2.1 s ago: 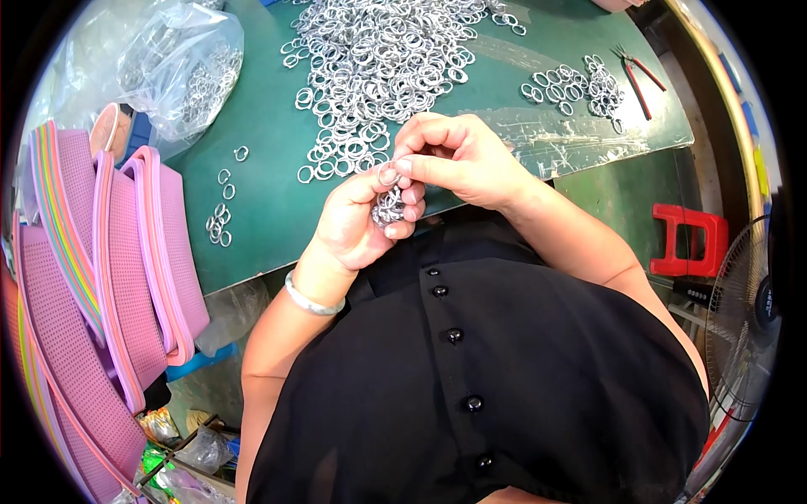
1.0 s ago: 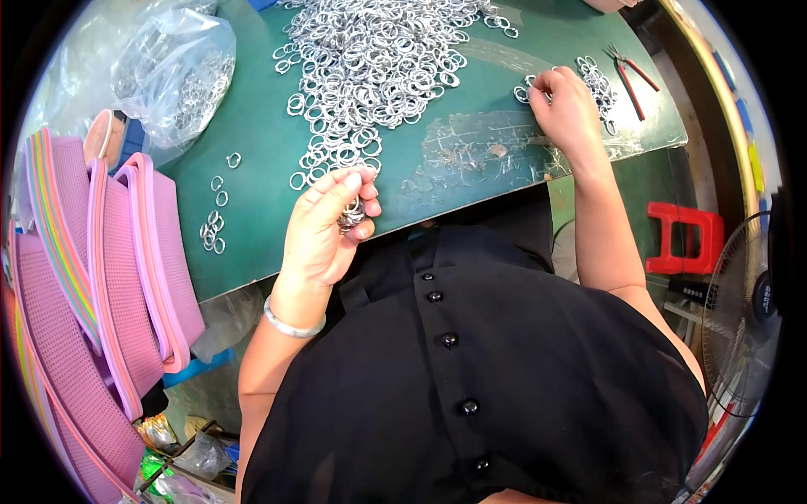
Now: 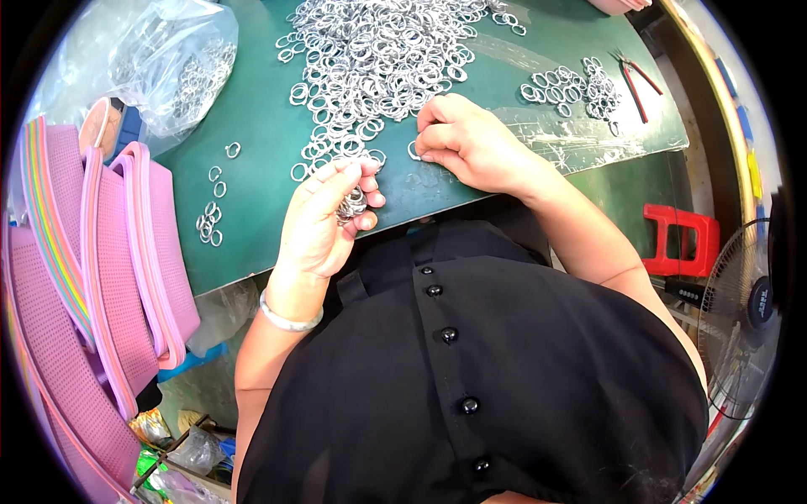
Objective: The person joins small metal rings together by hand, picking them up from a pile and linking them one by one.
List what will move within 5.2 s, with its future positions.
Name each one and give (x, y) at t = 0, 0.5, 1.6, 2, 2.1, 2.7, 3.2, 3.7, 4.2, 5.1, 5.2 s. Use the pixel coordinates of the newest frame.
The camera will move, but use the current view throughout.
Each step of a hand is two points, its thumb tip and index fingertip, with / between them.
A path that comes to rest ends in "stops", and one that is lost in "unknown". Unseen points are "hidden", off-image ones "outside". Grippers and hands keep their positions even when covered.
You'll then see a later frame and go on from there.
bunch of silver rings: (352, 204) (125, 35) hidden hidden hidden hidden hidden hidden hidden hidden hidden
silver metal ring: (415, 150) (415, 120) (392, 140) (382, 142) (370, 146) (379, 161) (384, 168) (331, 180) hidden hidden hidden
left hand: (351, 166)/(369, 164) (112, 5)/(123, 2) (390, 155)/(389, 144) (367, 142)/(376, 145) (359, 140)/(373, 143) (374, 165)/(376, 161) (379, 180)/(388, 171) (323, 167)/(330, 158) (363, 171)/(369, 165) (373, 170)/(380, 163) (374, 170)/(380, 162)
right hand: (431, 154)/(425, 145) (424, 121)/(416, 122) (411, 154)/(395, 137) (413, 148)/(395, 133) (417, 140)/(400, 124) (392, 161)/(380, 149) (399, 158)/(392, 155) (394, 163)/(385, 153) (396, 159)/(392, 159) (402, 167)/(388, 162) (402, 165)/(389, 162)

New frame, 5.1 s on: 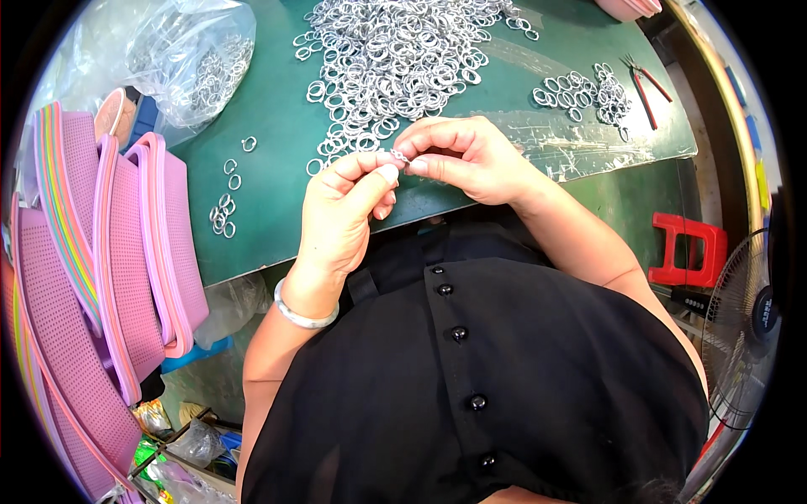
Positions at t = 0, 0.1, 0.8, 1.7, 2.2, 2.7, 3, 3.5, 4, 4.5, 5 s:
right hand: (416, 166)/(403, 160) (416, 164)/(404, 160) (422, 154)/(407, 155) (421, 166)/(407, 158) (418, 164)/(407, 164) (419, 172)/(413, 170) (419, 170)/(416, 167) (420, 168)/(422, 163) stops

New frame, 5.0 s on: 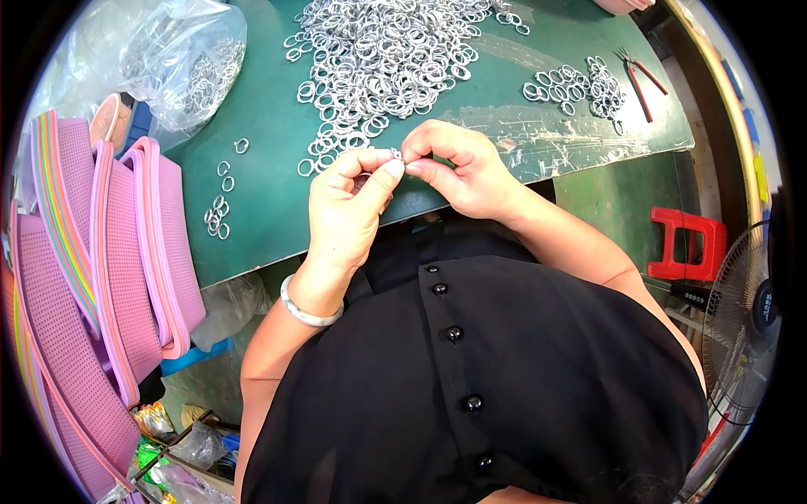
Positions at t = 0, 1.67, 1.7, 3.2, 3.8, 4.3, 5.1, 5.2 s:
silver metal ring: (396, 155) (403, 167) (403, 167) (398, 165) (399, 166) (401, 154) (366, 171) (367, 175)
left hand: (396, 166)/(395, 156) (394, 169)/(395, 162) (394, 169)/(394, 162) (389, 165)/(395, 147) (390, 168)/(393, 146) (388, 163)/(397, 155) (364, 166)/(381, 152) (355, 171)/(375, 152)
right hand: (411, 166)/(413, 159) (413, 165)/(408, 165) (413, 166)/(408, 166) (421, 176)/(411, 164) (421, 173)/(407, 168) (420, 169)/(409, 155) (422, 150)/(410, 139) (412, 145)/(401, 135)

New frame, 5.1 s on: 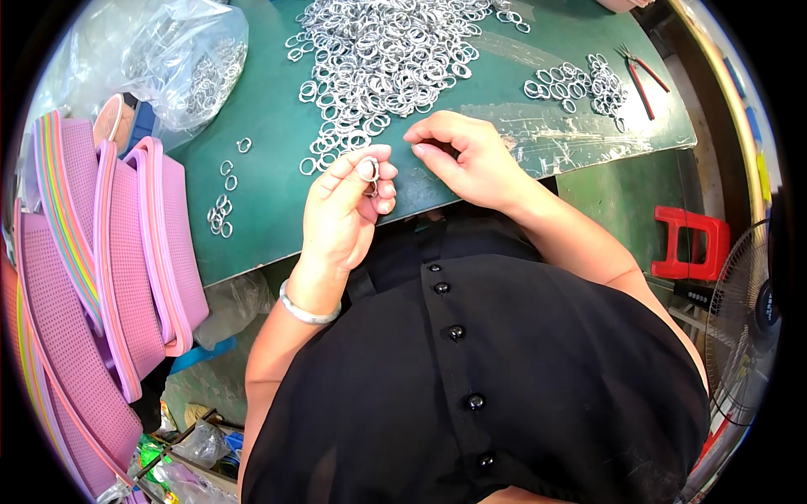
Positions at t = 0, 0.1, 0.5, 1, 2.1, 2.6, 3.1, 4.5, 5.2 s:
silver metal ring: (367, 169) (368, 173) (362, 189) hidden hidden hidden hidden hidden hidden
silver metal ring: hidden hidden (389, 117) (389, 143) (395, 149) (377, 153) (339, 162) hidden hidden
left hand: (366, 164)/(382, 150) (356, 169)/(376, 150) (354, 164)/(368, 153) (378, 158)/(383, 150) (389, 162)/(389, 152) (367, 146)/(380, 148) (335, 156)/(351, 138) (377, 160)/(382, 150) (368, 151)/(378, 152)
right hand: (423, 148)/(411, 137) (413, 143)/(402, 133) (397, 129)/(396, 122) (406, 140)/(395, 143) (407, 160)/(397, 148) (415, 152)/(401, 126) (405, 160)/(397, 151) (404, 153)/(391, 143) (413, 155)/(403, 146)

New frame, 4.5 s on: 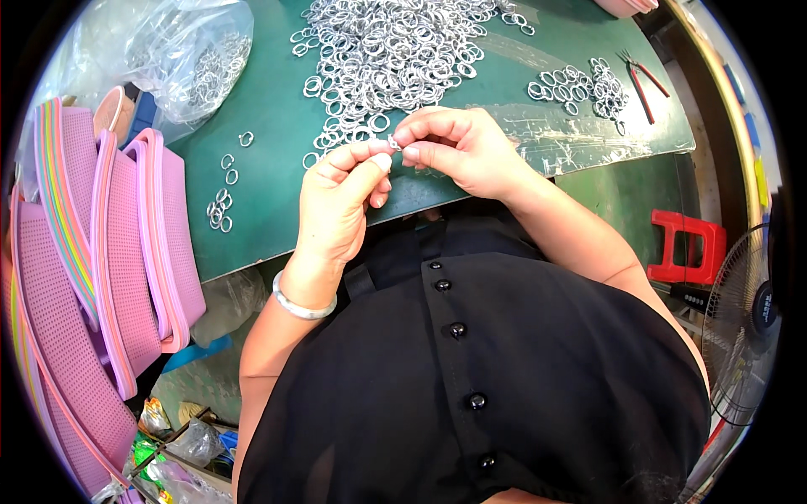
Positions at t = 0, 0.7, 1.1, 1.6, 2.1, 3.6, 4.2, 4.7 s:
silver metal ring: (395, 145) (389, 144) (382, 149) (390, 154) (391, 157) (402, 154) (400, 150) (535, 89)
left hand: (382, 156)/(387, 146) (374, 147)/(383, 148) (375, 148)/(386, 150) (377, 151)/(384, 145) (375, 151)/(384, 146) (394, 158)/(391, 158) (390, 152)/(388, 155) (353, 153)/(365, 155)
right hand: (409, 149)/(397, 139) (419, 152)/(409, 143) (421, 146)/(412, 139) (411, 164)/(404, 157) (414, 162)/(408, 154) (415, 138)/(404, 147) (416, 151)/(405, 153) (541, 81)/(541, 80)

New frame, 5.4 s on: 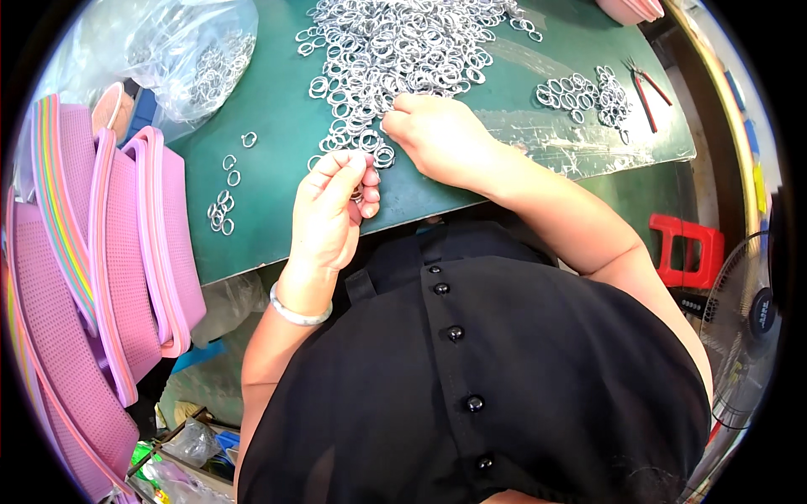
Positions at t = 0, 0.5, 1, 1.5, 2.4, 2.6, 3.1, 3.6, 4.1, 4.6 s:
silver metal ring: (383, 126) (393, 152) (409, 161) (413, 159) (385, 164) (383, 167) (386, 164) (402, 166) (402, 168) (386, 196)
silver metal ring: hidden (392, 127) (392, 127) (392, 127) (392, 127) (392, 127) (392, 127) (406, 144) (415, 142) (412, 155)
left hand: (355, 158)/(368, 159) (393, 165)/(394, 154) (406, 176)/(405, 163) (396, 169)/(403, 164) (383, 159)/(398, 164) (385, 162)/(397, 169) (385, 163)/(397, 170) (387, 169)/(393, 167) (393, 175)/(392, 163) (387, 157)/(402, 167)
right hand: (398, 135)/(397, 128) (412, 167)/(406, 157) (421, 168)/(411, 153) (420, 160)/(406, 148) (423, 155)/(407, 147) (422, 157)/(406, 149) (424, 148)/(410, 138) (418, 156)/(415, 143) (423, 152)/(425, 146) (429, 161)/(426, 158)

